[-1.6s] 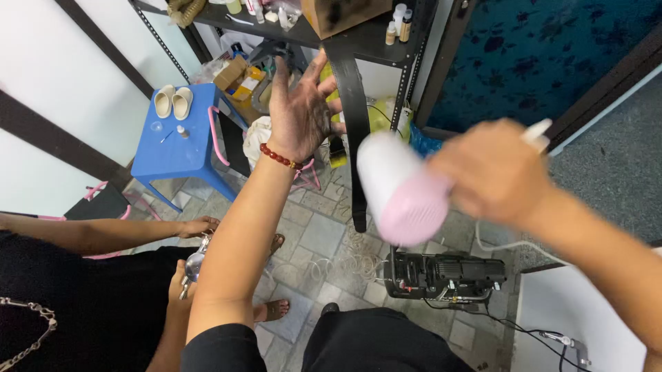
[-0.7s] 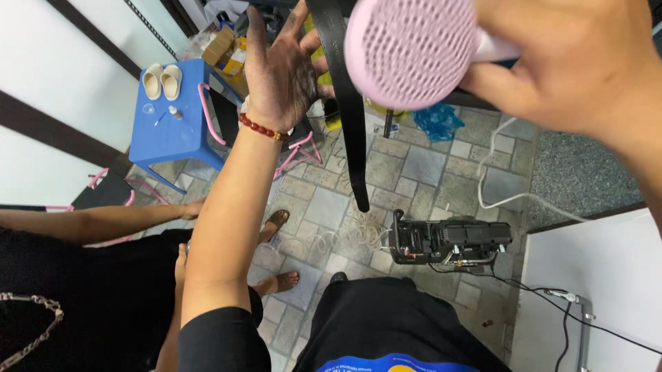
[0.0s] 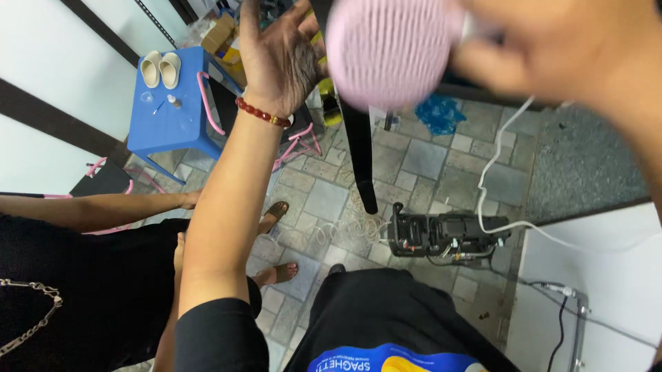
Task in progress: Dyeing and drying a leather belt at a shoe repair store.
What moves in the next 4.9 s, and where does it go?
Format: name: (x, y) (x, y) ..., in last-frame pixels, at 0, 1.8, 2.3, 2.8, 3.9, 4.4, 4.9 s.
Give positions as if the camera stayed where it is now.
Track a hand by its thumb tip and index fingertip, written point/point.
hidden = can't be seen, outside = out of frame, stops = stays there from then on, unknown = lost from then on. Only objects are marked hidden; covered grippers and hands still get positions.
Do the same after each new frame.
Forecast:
pink and white hair dryer: (391, 52) hidden hidden (544, 254) (439, 212) (429, 230) (426, 250)
black leather belt: (358, 139) (379, 100) (361, 105) (355, 102) (373, 142) (371, 111) (360, 97)
left hand: outside (292, 48)/(363, 29) (298, 67)/(342, 55) (308, 83)/(339, 70) (375, 124)/(408, 142) (355, 140)/(385, 98) (332, 76)/(353, 65)

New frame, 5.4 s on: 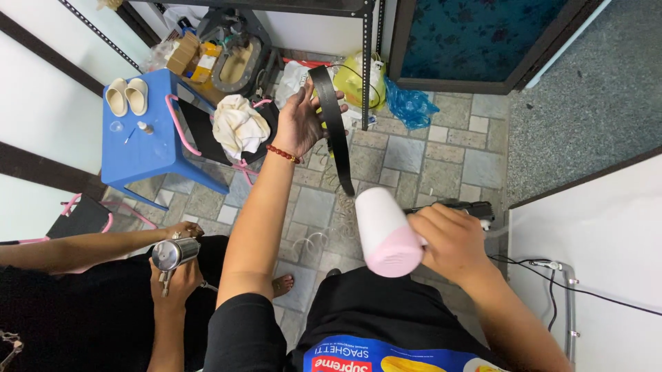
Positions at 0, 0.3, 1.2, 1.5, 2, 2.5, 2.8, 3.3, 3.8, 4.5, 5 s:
pink and white hair dryer: (390, 234) (393, 239) (389, 220) (386, 222) (404, 126) (383, 156) (371, 198) (379, 126) (371, 139) (373, 160) (389, 155)
black leather belt: (331, 112) (333, 115) (335, 117) (337, 113) (340, 119) (338, 111) (337, 107) (335, 108) (333, 96) (332, 104) (333, 102)
left hand: (298, 86)/(325, 78) (294, 82)/(325, 77) (294, 81)/(335, 81) (295, 83)/(336, 78) (299, 85)/(339, 81) (297, 81)/(337, 72) (289, 75)/(332, 70) (290, 76)/(331, 69) (288, 72)/(332, 66) (300, 72)/(335, 83) (299, 66)/(332, 71)
right hand: (401, 241)/(413, 224) (413, 243)/(413, 224) (410, 219)/(409, 205) (410, 221)/(405, 203) (411, 142)/(414, 113) (399, 160)/(404, 143) (402, 192)/(392, 182) (389, 145)/(397, 117) (404, 140)/(393, 118) (410, 147)/(395, 135) (426, 142)/(411, 128)

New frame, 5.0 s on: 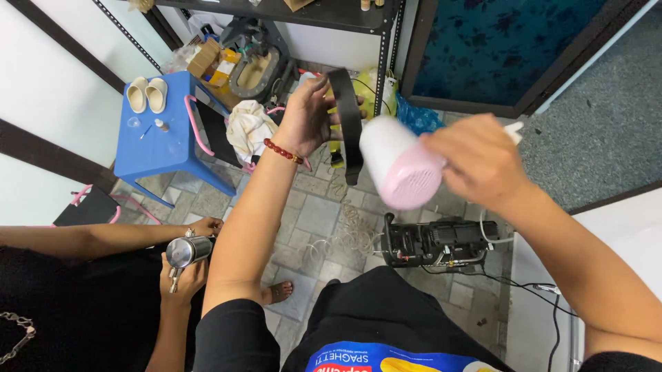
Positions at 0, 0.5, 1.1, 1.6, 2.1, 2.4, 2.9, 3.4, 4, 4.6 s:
pink and white hair dryer: (402, 165) (392, 167) (382, 115) (390, 132) (378, 162) (376, 170) (380, 136) (380, 115) (383, 133) (387, 45)
black leather belt: (349, 112) (349, 126) (360, 176) (343, 150) (347, 122) (353, 130) (356, 180) (355, 165) (360, 175) (361, 138)
left hand: (319, 75)/(349, 82) (315, 78)/(349, 94) (318, 85)/(357, 101) (313, 101)/(348, 117) (317, 102)/(355, 117) (322, 103)/(360, 118) (319, 96)/(363, 113) (320, 96)/(363, 109) (322, 99)/(364, 107) (322, 108)/(363, 116)
right hand: (439, 155)/(426, 141) (428, 174)/(408, 145) (422, 134)/(402, 102) (440, 131)/(428, 103) (412, 153)/(388, 130) (407, 163)/(387, 144) (418, 125)/(401, 103) (419, 120)/(404, 89) (423, 144)/(404, 111) (409, 84)/(414, 47)

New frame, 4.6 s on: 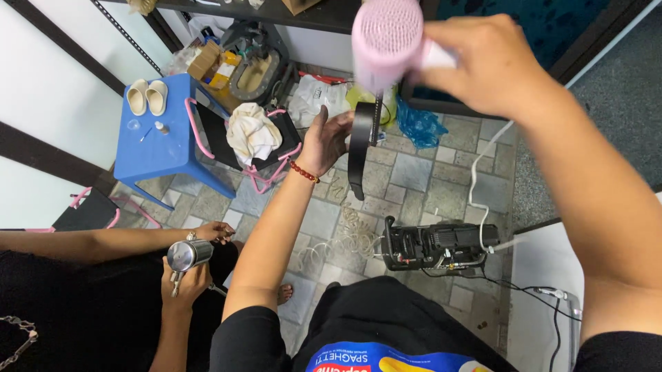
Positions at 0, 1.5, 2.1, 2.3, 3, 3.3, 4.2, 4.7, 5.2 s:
pink and white hair dryer: (388, 43) (398, 126) (426, 114) (410, 209) (405, 144) (421, 196) (408, 218) (411, 163) (407, 176)
black leather belt: (361, 136) (353, 115) (362, 97) (352, 100) (342, 93) (347, 97) (342, 93) (345, 98) (347, 98)
left hand: (322, 106)/(363, 115) (313, 81)/(355, 85) (315, 72)/(347, 66) (309, 54)/(352, 61) (294, 36)/(345, 53) (295, 36)/(347, 54) (274, 33)/(341, 49) (277, 39)/(344, 51) (281, 37)/(345, 51)
right hand: (410, 82)/(415, 45) (433, 132)/(421, 101) (460, 111)/(458, 86) (441, 200)/(433, 177) (449, 127)/(441, 96) (466, 178)/(452, 156) (453, 185)/(422, 184) (447, 148)/(435, 123) (442, 158)/(427, 140)

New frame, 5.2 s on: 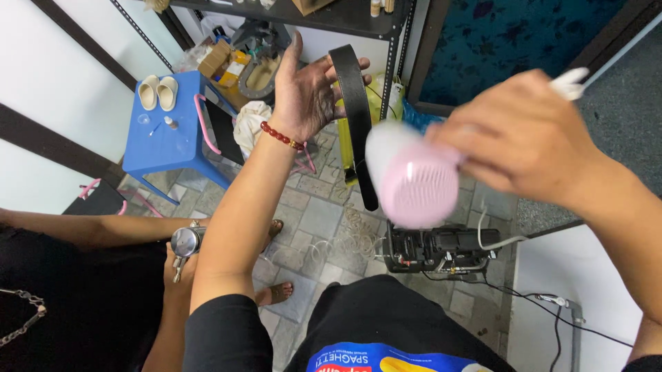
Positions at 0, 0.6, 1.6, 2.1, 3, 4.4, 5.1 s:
pink and white hair dryer: (413, 177) (386, 137) (374, 69) (398, 213) (413, 194) (442, 203) (447, 202)
black leather belt: (355, 98) (349, 80) (356, 133) (360, 108) (369, 92) (364, 96) (364, 98)
left hand: (291, 36)/(355, 52) (288, 40)/(357, 57) (304, 62)/(363, 74) (329, 53)/(370, 73) (336, 31)/(386, 63) (314, 41)/(370, 59) (311, 39)/(371, 61)
right hand: (449, 160)/(434, 141) (434, 143)/(428, 110) (419, 92)/(413, 52) (441, 189)/(420, 180) (454, 177)/(437, 167) (491, 183)/(462, 151) (487, 184)/(471, 172)

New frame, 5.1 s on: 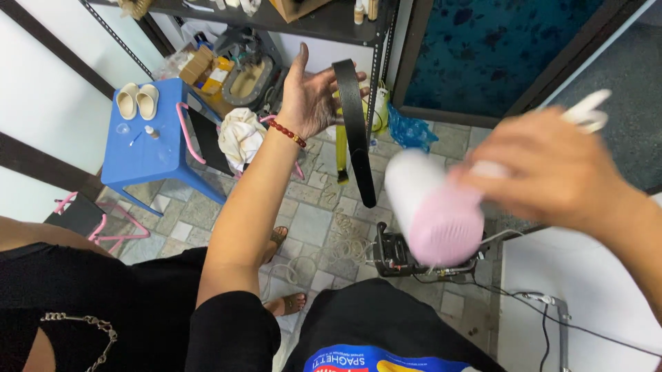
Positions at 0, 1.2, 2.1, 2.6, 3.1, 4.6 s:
pink and white hair dryer: (437, 209) (417, 204) (415, 190) (414, 102) (389, 135) (410, 65)
black leather belt: (352, 105) (354, 101) (360, 106) (361, 104) (354, 80) (364, 109)
left hand: (298, 47)/(358, 69) (291, 43)/(355, 62) (306, 50)/(369, 71) (308, 53)/(373, 71) (297, 46)/(365, 63) (298, 35)/(373, 52)
right hand: (474, 190)/(459, 179) (460, 187)/(436, 178) (450, 183)/(434, 159) (456, 102)/(444, 74) (430, 118)/(407, 91) (465, 75)/(454, 44)

